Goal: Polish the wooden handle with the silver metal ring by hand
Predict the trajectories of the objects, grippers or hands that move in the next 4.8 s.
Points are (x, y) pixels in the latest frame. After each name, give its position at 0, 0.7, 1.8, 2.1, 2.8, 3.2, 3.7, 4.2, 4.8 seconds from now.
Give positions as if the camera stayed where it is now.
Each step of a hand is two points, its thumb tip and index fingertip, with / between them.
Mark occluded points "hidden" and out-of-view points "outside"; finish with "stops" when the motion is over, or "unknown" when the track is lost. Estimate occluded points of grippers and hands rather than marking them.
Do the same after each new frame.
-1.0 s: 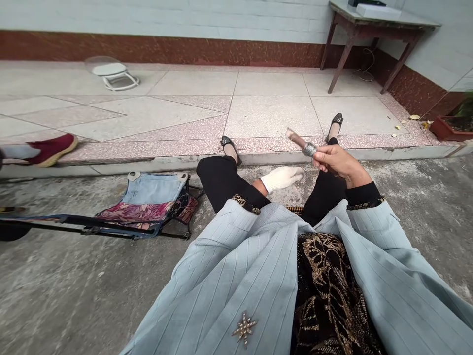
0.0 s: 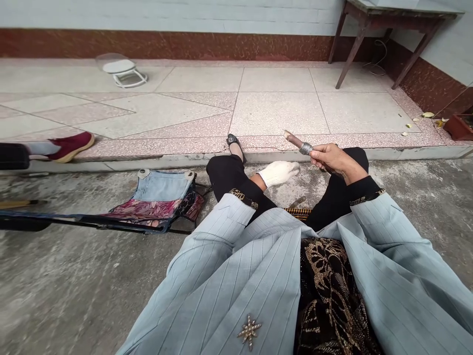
wooden handle with silver metal ring: (312, 153) (305, 136) (297, 131) (295, 136) (291, 120) (298, 146) (293, 130) (292, 145) (302, 137)
left hand: (296, 171)/(295, 172) (288, 147)/(286, 152) (284, 152)/(282, 155) (282, 152)/(282, 153) (284, 142)/(283, 147) (281, 143)/(278, 146) (285, 154)/(284, 158) (283, 147)/(281, 155) (284, 153)/(283, 157)
right hand: (306, 153)/(311, 159) (301, 138)/(300, 145) (294, 131)/(299, 137) (290, 141)/(296, 142) (286, 118)/(290, 123) (291, 151)/(294, 150) (289, 130)/(294, 136) (292, 146)/(288, 152) (296, 140)/(301, 139)

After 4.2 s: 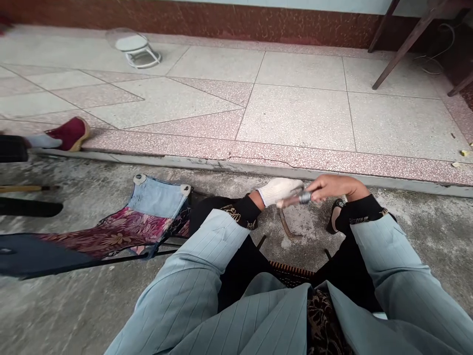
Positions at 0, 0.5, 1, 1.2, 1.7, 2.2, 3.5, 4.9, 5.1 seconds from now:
wooden handle with silver metal ring: (313, 195) (328, 174) (318, 180) (319, 168) (312, 206) (319, 174) (316, 178) (328, 192) (322, 179)
right hand: (313, 201)/(306, 202) (319, 176)/(326, 177) (314, 187)/(308, 188) (316, 169)/(318, 175) (311, 210)/(309, 211) (311, 175)/(315, 180) (312, 184)/(309, 188) (314, 198)/(317, 199) (316, 185)/(310, 186)

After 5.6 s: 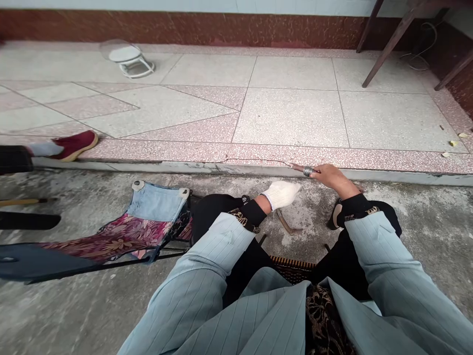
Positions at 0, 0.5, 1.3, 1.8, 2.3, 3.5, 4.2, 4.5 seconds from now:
wooden handle with silver metal ring: (319, 176) (315, 167) (314, 174) (310, 166) (313, 183) (320, 171) (314, 188) (313, 172)
left hand: (298, 189)/(296, 191) (297, 185)/(296, 187) (294, 181)/(292, 184) (300, 191)/(299, 193) (297, 184)/(297, 185) (296, 178)/(295, 178) (295, 176)/(293, 176) (299, 183)/(297, 183)
right hand: (310, 176)/(313, 180) (312, 166)/(312, 171) (309, 180)/(305, 182) (303, 167)/(306, 170) (310, 190)/(301, 191) (315, 178)/(308, 179) (311, 195)/(304, 195) (310, 175)/(308, 178)

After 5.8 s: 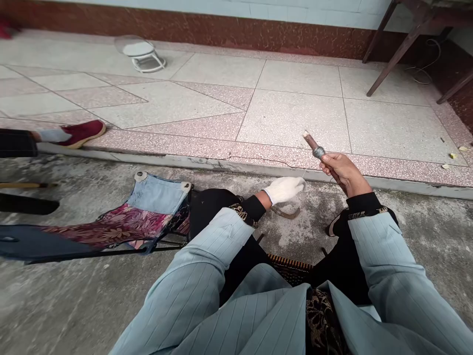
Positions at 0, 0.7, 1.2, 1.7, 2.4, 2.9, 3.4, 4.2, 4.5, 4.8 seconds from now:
wooden handle with silver metal ring: (324, 160) (319, 191) (326, 183) (322, 164) (320, 169) (316, 172) (321, 173) (318, 178) (323, 163) (325, 178)
left hand: (302, 187)/(302, 189) (297, 183)/(297, 182) (297, 196)/(298, 195) (301, 193)/(301, 193) (298, 188)/(298, 189) (303, 195)/(301, 196) (302, 184)/(302, 187) (304, 187)/(302, 190) (303, 190)/(303, 191) (299, 185)/(297, 183)
right hand: (320, 157)/(322, 162) (317, 196)/(311, 198) (312, 187)/(316, 189) (319, 164)/(318, 169) (316, 171)/(314, 175) (309, 173)/(311, 175) (317, 178)/(312, 181) (314, 183)/(309, 185) (316, 162)/(318, 166) (316, 182)/(316, 183)

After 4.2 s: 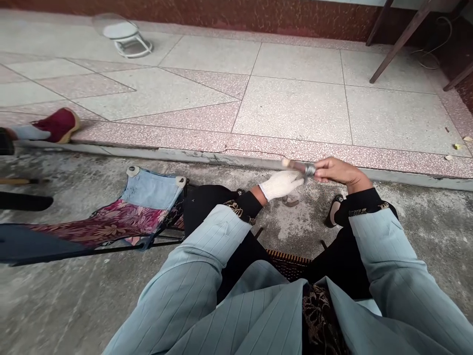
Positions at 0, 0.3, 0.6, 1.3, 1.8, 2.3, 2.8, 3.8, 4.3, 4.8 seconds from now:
wooden handle with silver metal ring: (317, 172) (323, 156) (324, 172) (322, 167) (317, 178) (322, 162) (322, 171) (326, 155) (327, 188) (318, 167)
left hand: (302, 181)/(300, 184) (301, 184)/(301, 185) (297, 179)/(295, 177) (301, 189)/(299, 188) (300, 182)/(300, 183) (305, 191)/(303, 190) (294, 180)/(294, 179) (303, 188)/(303, 189) (299, 186)/(295, 186) (304, 188)/(301, 192)
right hand: (313, 177)/(308, 179) (315, 155)/(317, 158) (314, 175)/(315, 176) (315, 169)/(316, 170) (314, 184)/(307, 185) (315, 163)/(316, 164) (316, 178)/(311, 178) (323, 154)/(322, 158) (313, 199)/(316, 198) (316, 169)/(317, 174)

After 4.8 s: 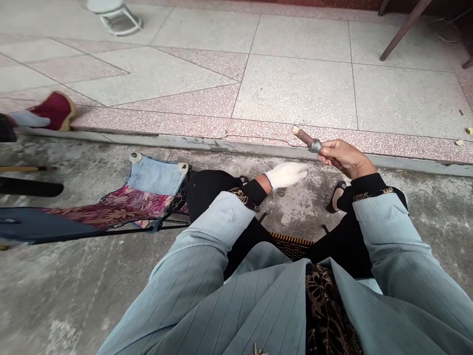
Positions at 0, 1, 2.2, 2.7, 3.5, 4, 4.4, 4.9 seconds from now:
wooden handle with silver metal ring: (322, 151) (317, 150) (310, 157) (318, 166) (310, 151) (324, 169) (324, 142) (325, 177)
left hand: (306, 173)/(303, 177) (307, 176)/(303, 179) (300, 142)/(309, 160) (307, 149)/(314, 159) (299, 139)/(305, 146) (299, 165)/(299, 168) (308, 170)/(304, 175) (296, 158)/(295, 163)
right hand: (319, 152)/(321, 158) (310, 151)/(313, 155) (322, 180)/(308, 164) outside/(305, 299) (302, 155)/(297, 141) (315, 173)/(316, 175) (318, 141)/(316, 145) (317, 187)/(315, 189)

